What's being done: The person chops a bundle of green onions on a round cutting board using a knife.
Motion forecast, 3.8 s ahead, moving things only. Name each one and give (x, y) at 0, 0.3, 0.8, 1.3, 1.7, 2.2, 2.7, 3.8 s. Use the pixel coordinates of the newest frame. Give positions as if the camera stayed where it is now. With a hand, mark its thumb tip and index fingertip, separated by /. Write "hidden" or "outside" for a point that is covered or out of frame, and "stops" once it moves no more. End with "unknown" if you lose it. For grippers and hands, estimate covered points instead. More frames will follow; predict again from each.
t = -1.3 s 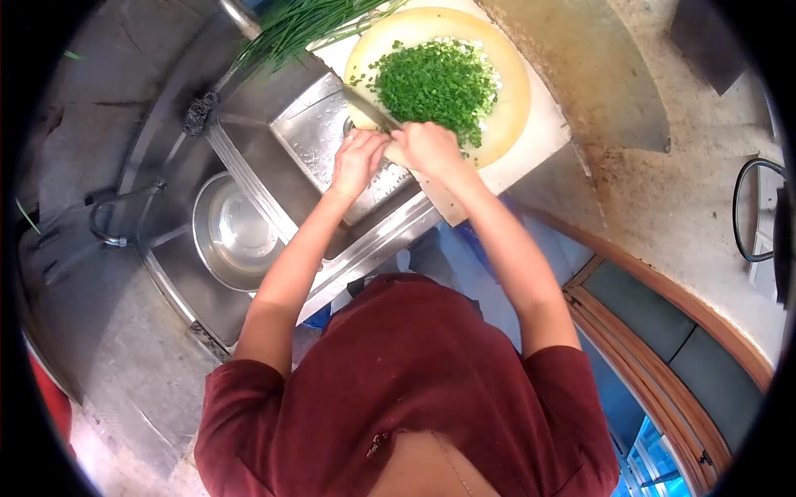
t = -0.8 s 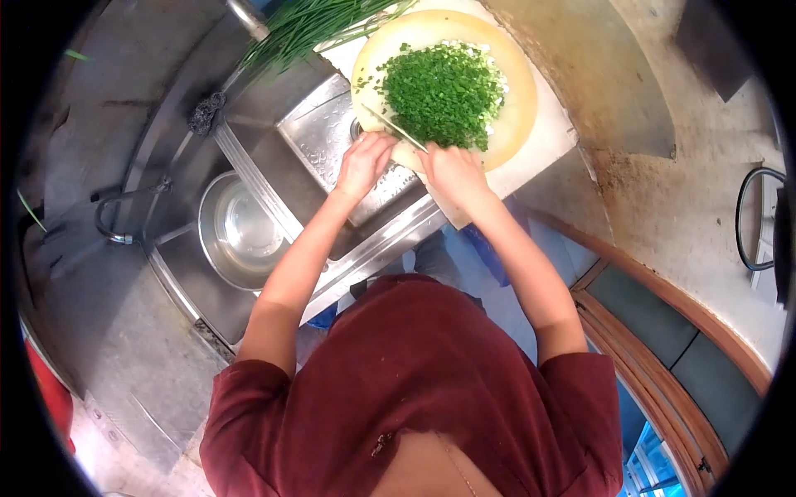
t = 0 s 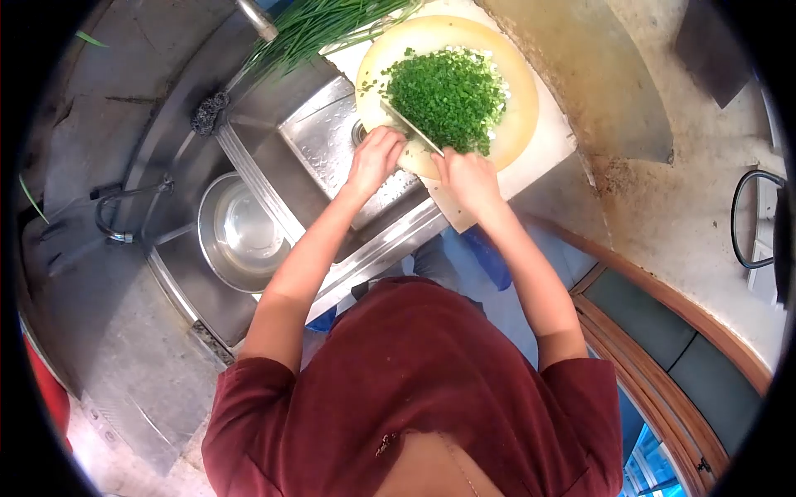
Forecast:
cleaver with red-brown handle: (414, 129) (399, 122) (396, 142) (396, 138) (404, 140) (388, 134) (400, 151) (438, 105)
left hand: (401, 145)/(405, 139) (394, 153)/(400, 144) (391, 155)/(395, 149) (389, 154)/(389, 147) (390, 155)/(388, 151) (392, 156)/(390, 150) (392, 157)/(388, 151) (371, 85)/(436, 92)
right hand: (436, 157)/(449, 165) (421, 146)/(430, 152) (421, 165)/(432, 172) (420, 157)/(430, 163) (424, 167)/(434, 174) (416, 162)/(423, 167) (424, 175)/(427, 177) (448, 118)/(439, 137)

